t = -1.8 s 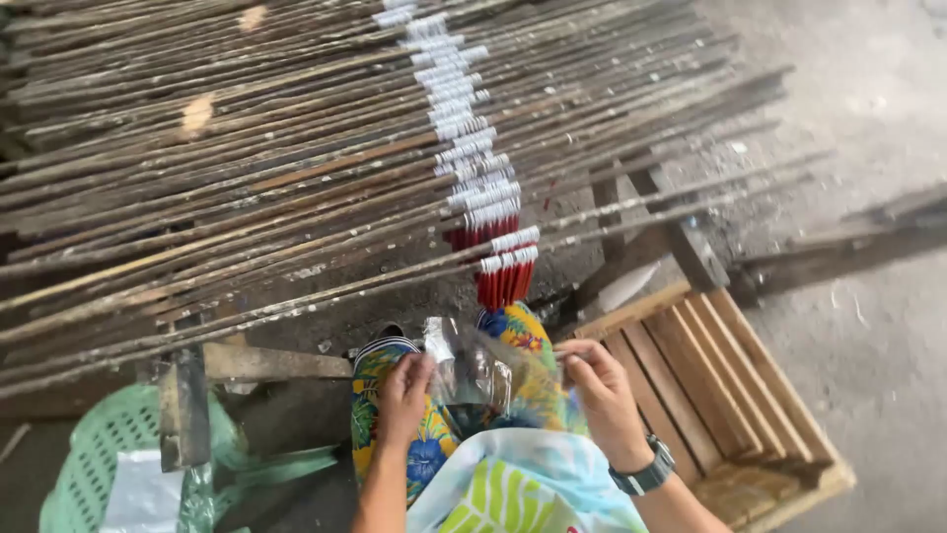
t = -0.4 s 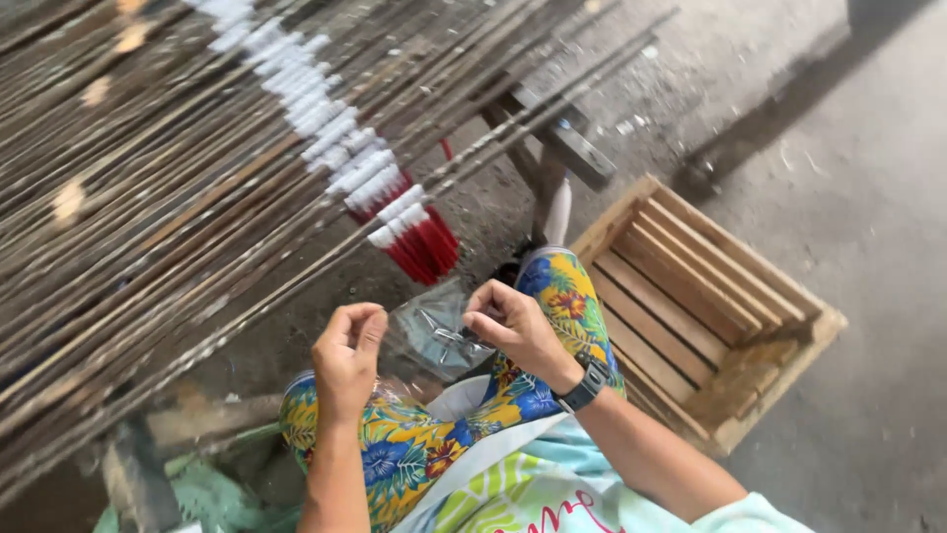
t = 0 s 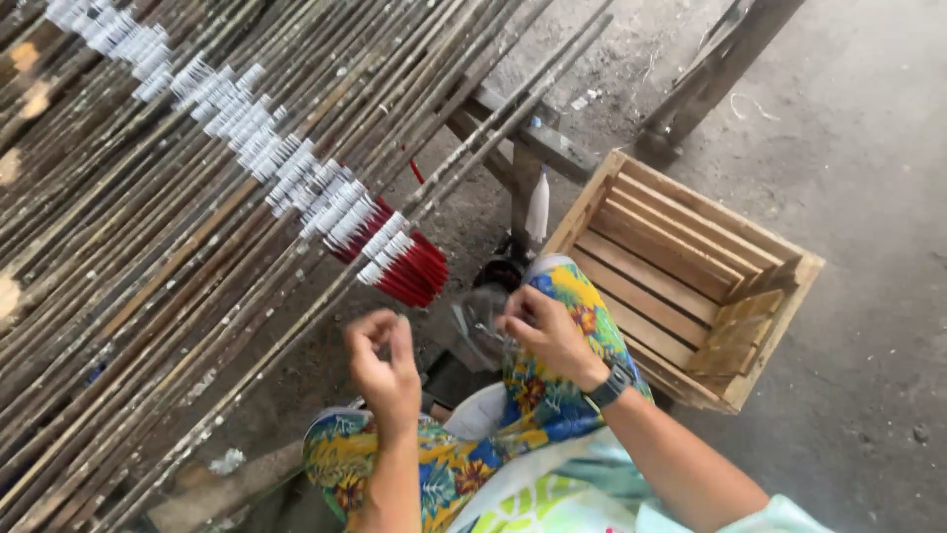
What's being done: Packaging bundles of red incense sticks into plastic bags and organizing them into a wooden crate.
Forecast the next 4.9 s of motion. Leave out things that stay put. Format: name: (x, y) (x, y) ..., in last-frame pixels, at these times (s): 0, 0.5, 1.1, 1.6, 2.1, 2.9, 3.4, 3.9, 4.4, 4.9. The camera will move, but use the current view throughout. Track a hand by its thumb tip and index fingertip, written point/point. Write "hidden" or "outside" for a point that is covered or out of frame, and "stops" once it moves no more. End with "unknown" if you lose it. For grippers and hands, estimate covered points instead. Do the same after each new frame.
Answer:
clear plastic bag: (481, 323) (470, 392) (453, 355) (470, 323) (474, 325) (502, 306) (500, 303) (468, 322) (474, 333) (455, 339)
bundle of red sticks with white loops: (407, 271) (407, 271) (407, 271) (400, 275) (397, 272) (399, 328) (427, 358) (409, 348) (411, 326) (387, 292)
bundle of red sticks with white loops: (410, 249) (410, 249) (410, 249) (410, 249) (390, 245) (391, 301) (405, 330) (396, 327) (400, 307) (345, 277)
left hand: (401, 320)/(388, 316) (439, 368)/(439, 377) (415, 363)/(417, 362) (386, 270)/(371, 273) (422, 262)/(387, 247) (380, 328)/(420, 287) (358, 414)/(443, 323) (401, 378)/(425, 317) (404, 340)/(407, 310) (368, 327)/(342, 321)
right hand: (502, 320)/(503, 316) (479, 350)/(477, 354) (472, 332)/(475, 334) (487, 326)/(489, 329) (487, 323)/(487, 327) (533, 286)/(533, 288) (524, 284)/(525, 286) (473, 342)/(466, 336) (477, 331)/(482, 334) (463, 316)/(453, 277)

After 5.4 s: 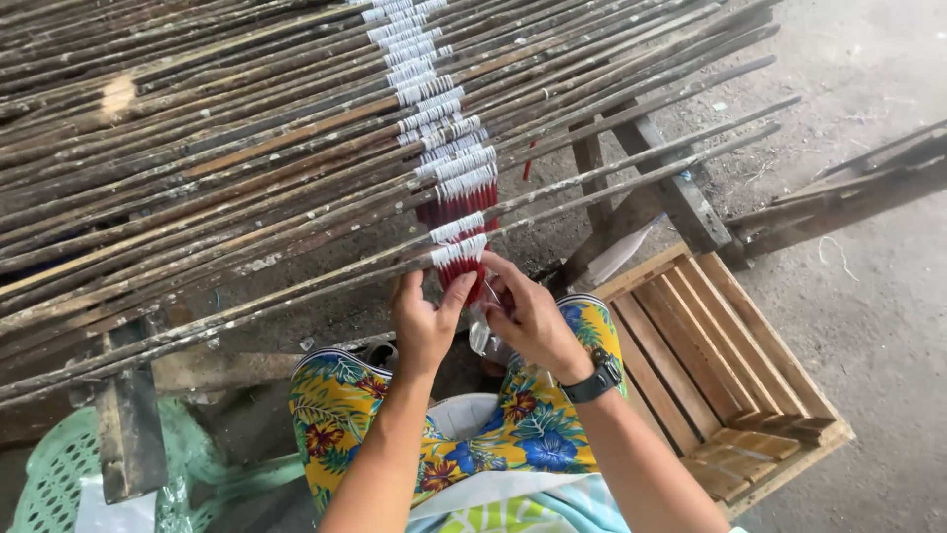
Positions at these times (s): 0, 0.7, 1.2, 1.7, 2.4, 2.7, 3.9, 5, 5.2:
clear plastic bag: (481, 326) (478, 343) (481, 330) (509, 329) (510, 302) (499, 313) (487, 298) (472, 384) (476, 379)
bundle of red sticks with white loops: (462, 277) (459, 284) (453, 286) (435, 318) (457, 307) (456, 305) (456, 310) (424, 308) (424, 307)
left hand: (471, 273)/(437, 250) (477, 277)/(465, 248) (476, 271)/(478, 252) (465, 330)/(463, 326) (498, 319)/(479, 300) (485, 322)/(474, 301) (488, 323)/(465, 298) (453, 300)/(443, 288) (451, 300)/(438, 288)
right hand: (486, 312)/(477, 255) (494, 298)/(490, 244) (493, 307)/(482, 251) (549, 314)/(552, 293) (483, 337)/(493, 300) (497, 328)/(512, 300) (488, 326)/(486, 323) (492, 344)/(479, 338) (497, 346)/(484, 338)

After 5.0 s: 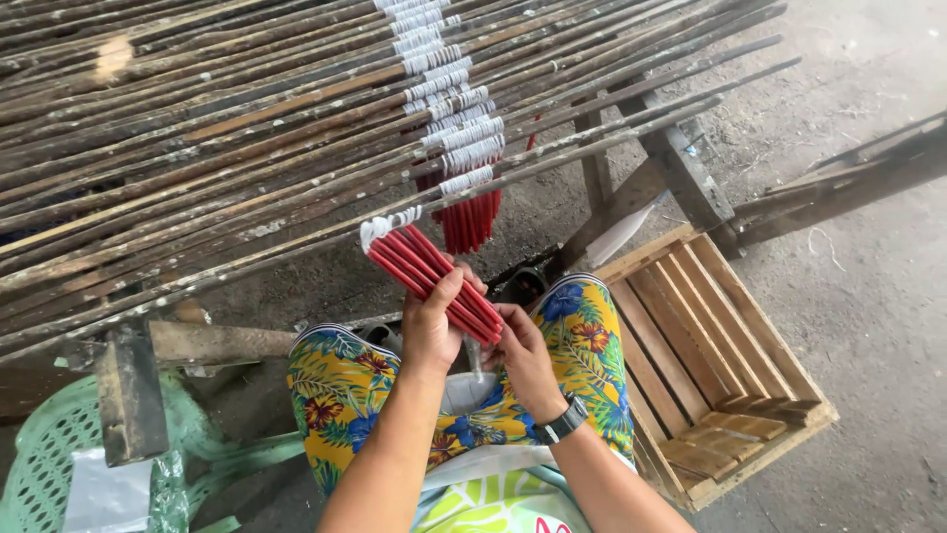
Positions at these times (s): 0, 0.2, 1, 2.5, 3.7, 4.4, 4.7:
clear plastic bag: (476, 360) (480, 354) (494, 356) (466, 343) (460, 329) (459, 285) (460, 297)
bundle of red sticks with white loops: (432, 281) (432, 280) (432, 290) (431, 284) (456, 285) (457, 257) (453, 259)
left hand: (462, 273)/(450, 261) (459, 273)/(446, 262) (458, 290)/(451, 276) (472, 287)/(468, 289) (429, 309)/(426, 310) (430, 268)/(427, 271) (440, 284)/(433, 285)
right hand: (497, 320)/(484, 314) (502, 322)/(489, 314) (504, 323)/(496, 327) (458, 312)/(460, 267) (482, 276)/(455, 277) (496, 253)/(485, 233) (470, 296)/(457, 270)

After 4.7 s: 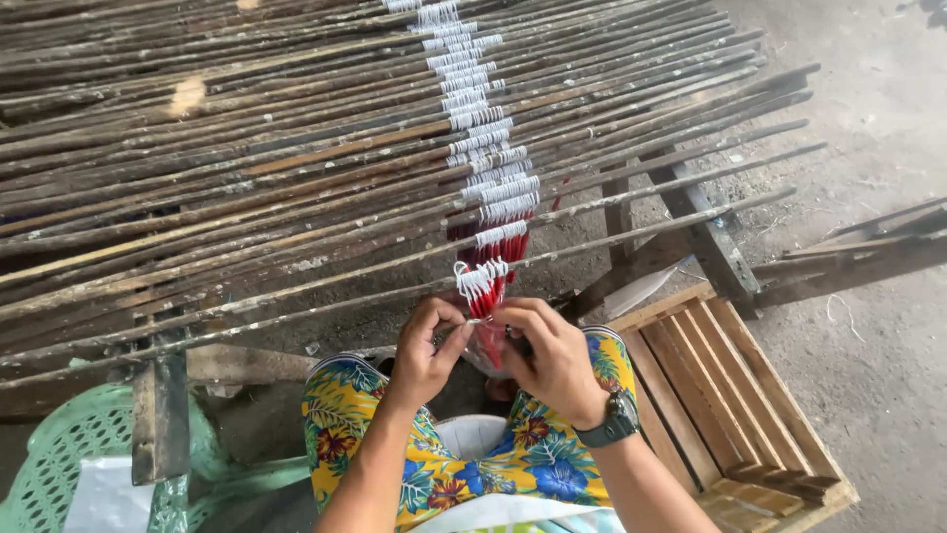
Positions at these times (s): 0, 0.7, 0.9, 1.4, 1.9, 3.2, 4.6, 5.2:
clear plastic bag: (487, 341) (505, 344) (524, 324) (506, 320) (518, 317) (492, 324) hidden hidden
bundle of red sticks with white loops: (484, 302) (515, 298) (536, 290) (518, 293) (517, 297) (501, 297) (518, 284) (516, 278)
bundle of red sticks with white loops: (503, 246) (503, 246) (503, 246) (503, 246) (503, 246) (432, 336) (474, 291) (467, 285)
long wooden rod: (425, 253) (425, 253) (425, 253) (417, 254) (419, 245) (407, 234) stops
left hand: (467, 325)/(461, 325) (513, 302)/(503, 283) (516, 282)/(514, 264) (472, 268)/(454, 254) (467, 229)/(481, 234) (467, 324)/(463, 331) (487, 269)/(479, 272) (481, 262)/(465, 262)
right hand: (498, 340)/(488, 314) (520, 341)/(513, 336) (534, 334)/(529, 332) (509, 346)/(503, 335) (532, 346)/(523, 344) (488, 352)/(479, 335) (526, 366)/(526, 358) (516, 369)/(506, 351)

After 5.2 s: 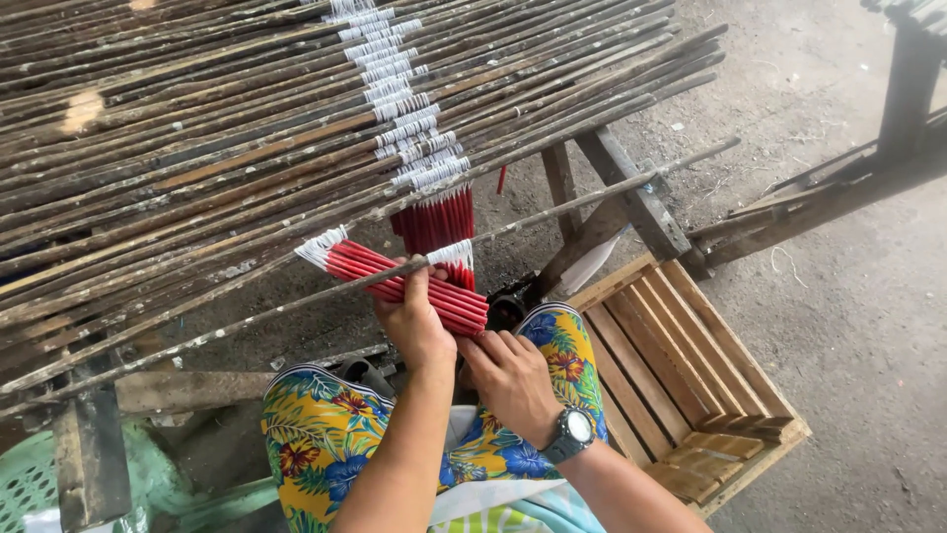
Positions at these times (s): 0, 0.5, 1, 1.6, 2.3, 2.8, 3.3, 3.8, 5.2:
clear plastic bag: hidden hidden (461, 333) (454, 329) (445, 305) (466, 324) (463, 532) outside outside
bundle of red sticks with white loops: (457, 269) (454, 274) (458, 281) (457, 283) (457, 282) (477, 288) (472, 493) outside outside
bundle of red sticks with white loops: (402, 283) (391, 283) (397, 283) (415, 294) (423, 290) (445, 306) outside outside outside
long wooden rod: (363, 281) (363, 281) (363, 281) (363, 281) (336, 291) (328, 284) (304, 481) outside outside
long wooden rod: (343, 231) (343, 231) (343, 231) (343, 231) (329, 284) (327, 275) (300, 479) outside outside
left hand: (420, 257)/(405, 259) (418, 259)/(398, 264) (439, 276)/(411, 266) (431, 286)/(417, 264) (372, 313)/(335, 282) (346, 302)/(321, 275) (304, 522)/(275, 498) outside outside
right hand: (468, 360)/(456, 344) (476, 345)/(462, 335) (466, 330)/(459, 325) (471, 315)/(460, 317) (479, 304)/(467, 299) (493, 291)/(477, 288) outside/(484, 528) outside outside

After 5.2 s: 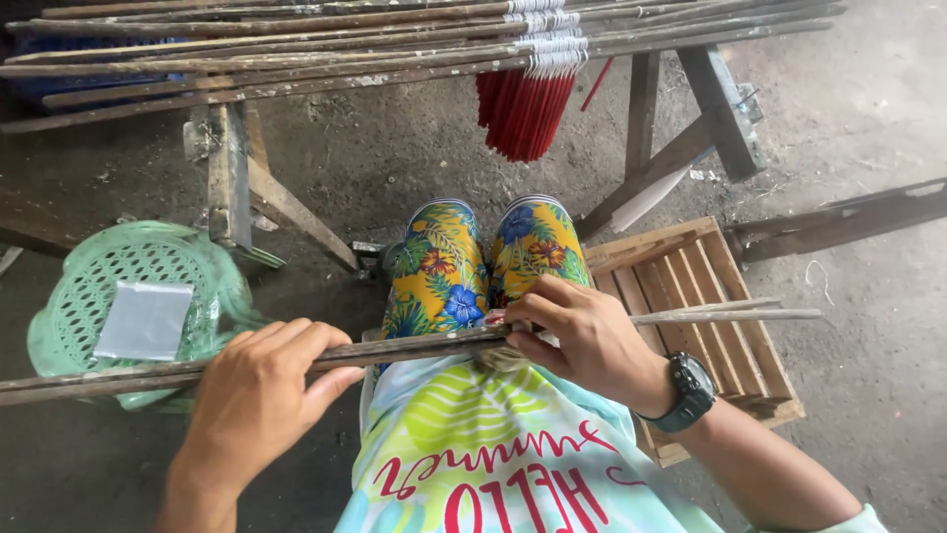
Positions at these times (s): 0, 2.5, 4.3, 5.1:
clear plastic bag: (500, 341) (477, 323) (511, 323) (525, 317)
bundle of red sticks with white loops: (499, 320) (482, 319) (522, 318) (538, 314)
bundle of red sticks with white loops: (490, 321) (472, 321) (511, 312) (530, 303)
right hand: (508, 333)/(503, 321) (501, 343)/(488, 318) (547, 316)/(546, 299) (573, 296)/(578, 281)

